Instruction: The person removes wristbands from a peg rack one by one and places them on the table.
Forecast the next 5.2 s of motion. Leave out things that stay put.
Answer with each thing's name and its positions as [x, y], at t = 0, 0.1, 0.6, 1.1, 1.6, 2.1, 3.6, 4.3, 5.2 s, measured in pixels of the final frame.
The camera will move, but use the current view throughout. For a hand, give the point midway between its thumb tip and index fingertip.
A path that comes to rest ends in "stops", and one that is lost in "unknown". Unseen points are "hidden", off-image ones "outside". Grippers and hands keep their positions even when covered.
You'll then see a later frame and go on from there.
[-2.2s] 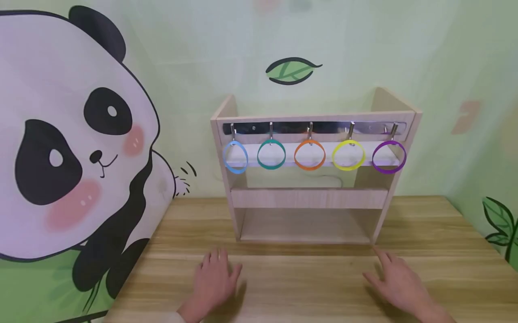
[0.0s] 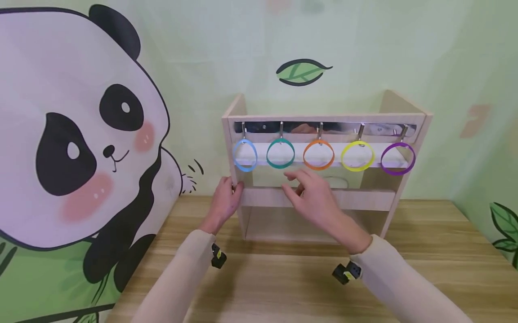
light blue wristband: [245, 155] [245, 155] [245, 155] [245, 155] [245, 155] [246, 157] [248, 158] [254, 170] [282, 195]
right hand: [278, 180] [276, 176] [256, 156] [249, 149] [245, 145] [248, 151] [250, 146] [254, 153] [278, 180]

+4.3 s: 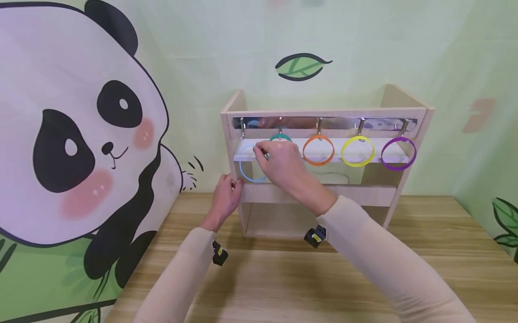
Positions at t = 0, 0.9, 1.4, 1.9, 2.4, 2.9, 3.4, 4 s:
light blue wristband: [253, 166] [282, 191] [282, 216] [282, 238] [282, 256] [276, 263] [267, 264] [262, 265]
right hand: [253, 149] [277, 176] [278, 201] [278, 220] [278, 237] [272, 244] [264, 246] [261, 246]

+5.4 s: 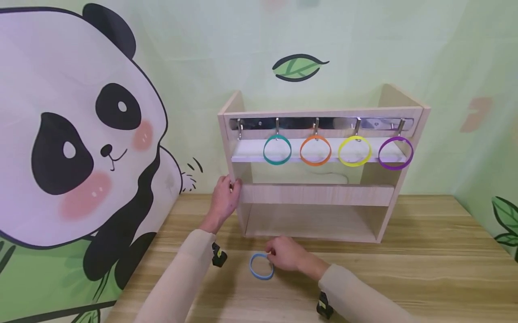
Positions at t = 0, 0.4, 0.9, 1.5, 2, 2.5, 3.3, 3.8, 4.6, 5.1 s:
right hand: [264, 248] [270, 242] [277, 229] [278, 213] [281, 198] [286, 181] [288, 156] [282, 145] [278, 142] [278, 140]

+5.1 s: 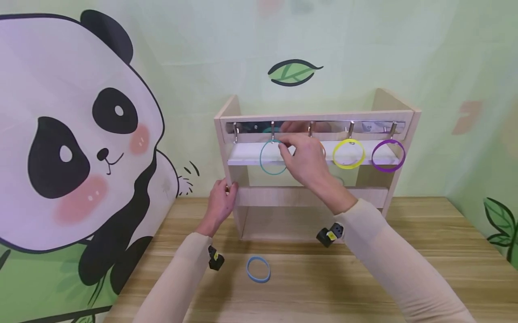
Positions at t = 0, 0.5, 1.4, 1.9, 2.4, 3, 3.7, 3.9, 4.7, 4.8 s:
teal green wristband: [274, 157] [275, 158] [282, 191] [286, 209] [286, 229] [289, 246] [291, 263] [292, 265] stops
right hand: [274, 143] [274, 143] [279, 174] [283, 192] [283, 212] [285, 228] [285, 242] [285, 244] stops

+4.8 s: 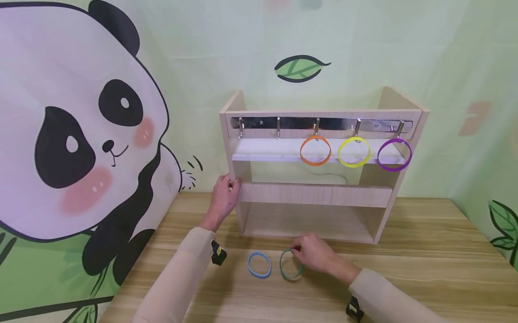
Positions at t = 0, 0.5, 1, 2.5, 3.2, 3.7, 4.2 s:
right hand: [286, 243] [286, 243] [286, 244] [291, 233] [292, 227] [290, 224] [292, 218]

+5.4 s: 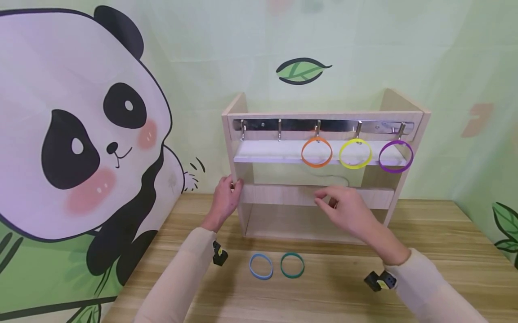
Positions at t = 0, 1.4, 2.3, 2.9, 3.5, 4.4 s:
right hand: [307, 197] [320, 154] [317, 143] stops

